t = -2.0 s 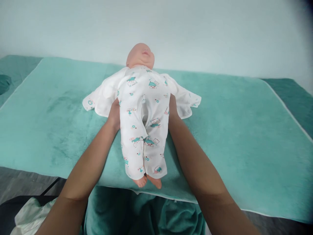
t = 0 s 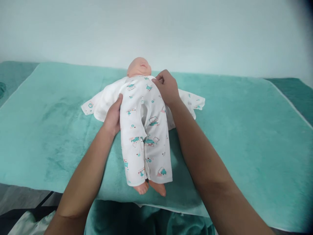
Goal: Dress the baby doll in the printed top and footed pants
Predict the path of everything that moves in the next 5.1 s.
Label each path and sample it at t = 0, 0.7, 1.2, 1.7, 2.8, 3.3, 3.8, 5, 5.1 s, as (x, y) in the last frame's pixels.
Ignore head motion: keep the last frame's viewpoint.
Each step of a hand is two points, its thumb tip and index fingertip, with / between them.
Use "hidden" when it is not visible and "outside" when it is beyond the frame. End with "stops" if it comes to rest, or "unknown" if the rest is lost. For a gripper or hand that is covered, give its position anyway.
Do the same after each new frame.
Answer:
baby doll: (139, 67) (135, 67) (136, 69) stops
white printed baby pants: (145, 131) (138, 131) (137, 134) (128, 136) hidden hidden hidden (135, 208) (140, 183)
left hand: (123, 93)/(133, 94) (115, 95)/(119, 94) (120, 93)/(121, 94) (118, 91)/(120, 91) (136, 187)/(133, 178) (130, 198)/(128, 194) (123, 210)/(135, 211) (117, 142)/(120, 131) (123, 138)/(127, 129)
right hand: (154, 81)/(156, 82) (142, 78)/(142, 80) (140, 84)/(145, 83) (144, 85)/(140, 79) (160, 186)/(156, 178) (168, 192)/(166, 192) (162, 215)/(158, 215) (163, 144)/(158, 129) (158, 140)/(153, 128)

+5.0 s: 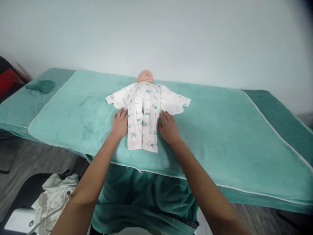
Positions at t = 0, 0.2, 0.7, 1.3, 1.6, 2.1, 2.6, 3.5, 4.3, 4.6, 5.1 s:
white printed baby top: (145, 88) (145, 88) (146, 88) (146, 89) (145, 89) (145, 89) (146, 90) (149, 96) (148, 97) stops
white printed baby pants: (143, 119) (146, 118) (146, 117) (147, 119) (145, 119) (145, 127) stops
left hand: (129, 121)/(131, 115) (133, 119)/(136, 114) (136, 118)/(139, 112) (134, 116)/(136, 111) (130, 115)/(131, 116) (122, 117)/(127, 118) (121, 117)/(126, 116) (121, 116)/(126, 116) (117, 97)/(118, 97) (146, 104)/(149, 103) (147, 112)/(147, 103)
right hand: (159, 123)/(157, 114) (157, 123)/(154, 115) (151, 118)/(150, 112) (150, 123)/(149, 117) (150, 122)/(148, 117) (164, 117)/(162, 118) (173, 108)/(176, 105) (160, 118)/(158, 116) (169, 115)/(168, 111) (161, 114)/(166, 106) (158, 114)/(162, 105)

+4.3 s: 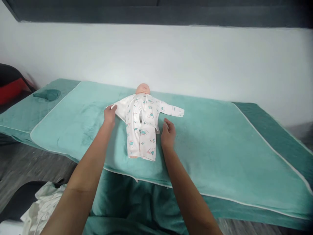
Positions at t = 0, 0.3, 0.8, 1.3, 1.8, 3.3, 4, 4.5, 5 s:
left hand: (117, 105)/(118, 106) (143, 113)/(146, 112) (145, 120)/(144, 112) (144, 121)/(148, 114) (130, 108)/(133, 106) (145, 92)/(145, 92) (144, 92)/(144, 91) stops
right hand: (165, 124)/(164, 120) (158, 123)/(162, 115) (154, 123)/(159, 114) (153, 123)/(155, 115) (160, 116)/(162, 112) (147, 92)/(146, 92) (147, 93)/(145, 92) (146, 94)/(145, 92) (143, 95)/(145, 92)

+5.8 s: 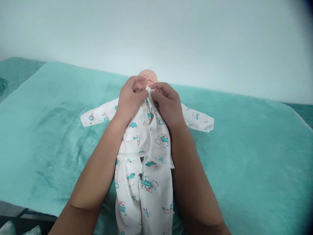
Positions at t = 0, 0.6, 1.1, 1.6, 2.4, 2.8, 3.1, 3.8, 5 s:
left hand: (147, 92)/(146, 81) (147, 93)/(151, 83) (143, 91)/(152, 87) (140, 92)/(149, 90) (140, 93)/(149, 91) (140, 92)/(149, 90) (138, 91)/(146, 88) (145, 108)/(145, 110) (147, 106)/(147, 108)
right hand: (151, 92)/(150, 91) (150, 94)/(150, 89) (155, 90)/(155, 87) (159, 91)/(155, 89) (162, 90)/(156, 88) (161, 92)/(155, 90) (162, 89)/(156, 89) (152, 114)/(159, 120) (149, 112)/(152, 112)

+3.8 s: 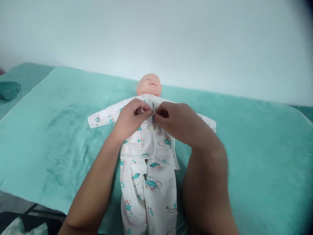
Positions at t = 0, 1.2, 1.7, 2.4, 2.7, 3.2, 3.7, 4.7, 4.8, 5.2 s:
left hand: (149, 111)/(149, 112) (151, 109)/(151, 110) (152, 109)/(152, 110) (150, 112)/(153, 107) (149, 111)/(150, 105) (150, 108)/(149, 106) (150, 111)/(151, 106) (148, 111)/(147, 112) (148, 116)/(145, 119) (150, 133)/(149, 134)
right hand: (156, 116)/(162, 122) (153, 114)/(156, 114) (152, 114)/(155, 114) (150, 117)/(154, 112) (150, 118)/(156, 110) (151, 117)/(156, 110) (152, 117)/(156, 111) (154, 108)/(160, 113) (150, 117)/(160, 124) (150, 138)/(162, 145)

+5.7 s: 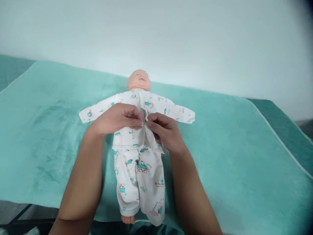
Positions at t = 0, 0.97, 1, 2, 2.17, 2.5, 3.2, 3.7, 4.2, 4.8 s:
left hand: (143, 123)/(142, 124) (145, 124)/(140, 123) (145, 124)/(140, 122) (137, 127)/(138, 121) (137, 129)/(141, 123) (141, 123)/(142, 122) (115, 154)/(115, 145) (109, 152)/(111, 151) (81, 114)/(85, 103) (76, 116)/(77, 104)
right hand: (148, 122)/(149, 125) (143, 128)/(147, 125) (143, 129)/(147, 125) (141, 128)/(147, 124) (142, 124)/(148, 124) (147, 121)/(150, 122) (151, 144)/(158, 123) (169, 149)/(167, 139) (185, 115)/(189, 110) (191, 115)/(192, 110)

